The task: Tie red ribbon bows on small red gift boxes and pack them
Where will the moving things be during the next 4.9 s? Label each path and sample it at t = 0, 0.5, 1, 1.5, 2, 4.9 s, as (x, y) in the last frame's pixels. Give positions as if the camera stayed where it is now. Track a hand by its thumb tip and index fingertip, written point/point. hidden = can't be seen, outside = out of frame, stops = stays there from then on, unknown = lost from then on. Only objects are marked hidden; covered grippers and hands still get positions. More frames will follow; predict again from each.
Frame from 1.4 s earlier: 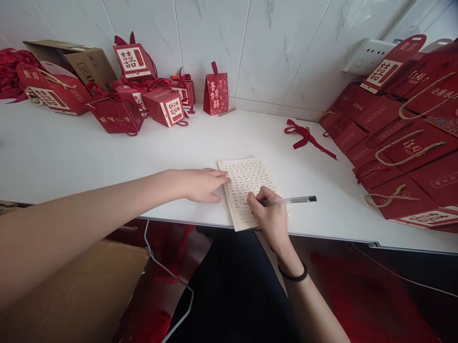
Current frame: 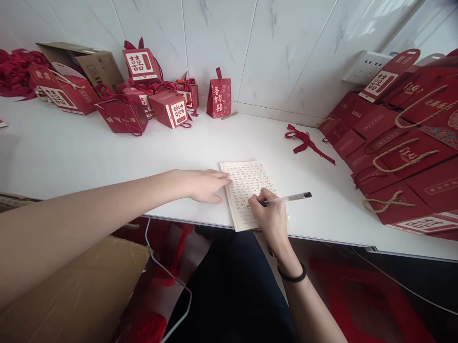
clear pen with black grip: (284, 199) (284, 198) (329, 179) (285, 156) (278, 155) hidden
left hand: (221, 200)/(231, 180) (221, 201)/(231, 180) (218, 207)/(229, 182) (174, 139)/(166, 112) (126, 109)/(75, 97) unknown
right hand: (254, 198)/(266, 208) (255, 198)/(267, 207) (304, 159)/(295, 167) (283, 142)/(272, 152) (273, 141)/(265, 153) unknown

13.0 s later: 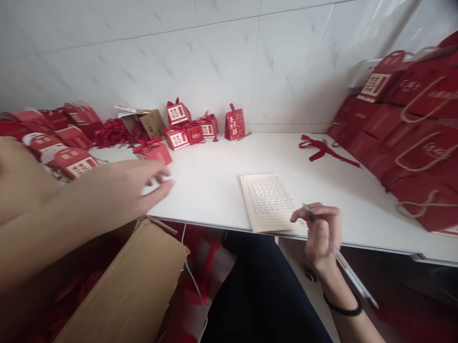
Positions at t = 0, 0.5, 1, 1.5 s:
clear pen with black grip: (341, 259) (313, 205) stops
left hand: (172, 182)/(170, 179) (241, 206)/(251, 198) stops
right hand: (319, 215)/(311, 212) (276, 197)/(290, 209) (280, 203)/(293, 210) (280, 203)/(293, 210)

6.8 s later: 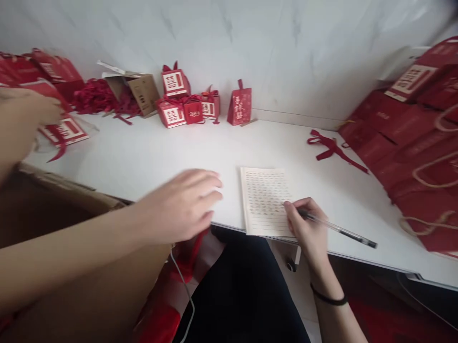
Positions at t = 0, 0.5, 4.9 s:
clear pen with black grip: (335, 228) (330, 213) hidden
red floral tapered gift box with ribbon loop: (240, 107) (240, 107) (359, 114)
left hand: (210, 210)/(217, 203) (240, 220)/(253, 208) (346, 67)/(329, 80)
right hand: (285, 200)/(292, 212) (288, 201)/(301, 216) unknown

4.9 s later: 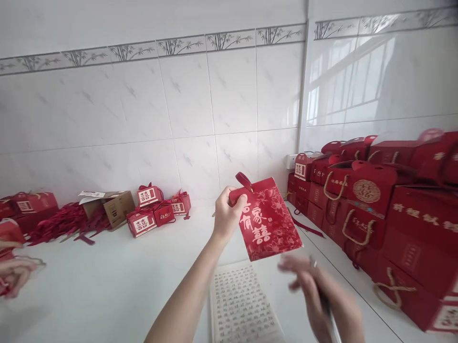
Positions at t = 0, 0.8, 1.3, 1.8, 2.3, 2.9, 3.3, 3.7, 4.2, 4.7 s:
clear pen with black grip: hidden (252, 239) (244, 225) (262, 233) (266, 246) (268, 253) (278, 255) (282, 251) (288, 252) (286, 250)
red floral tapered gift box with ribbon loop: (265, 219) (245, 255) (253, 242) (256, 234) (247, 252) (239, 251) (249, 261) (250, 261) (249, 264) (248, 264)
left hand: (244, 196)/(240, 202) (241, 239)/(234, 238) unknown

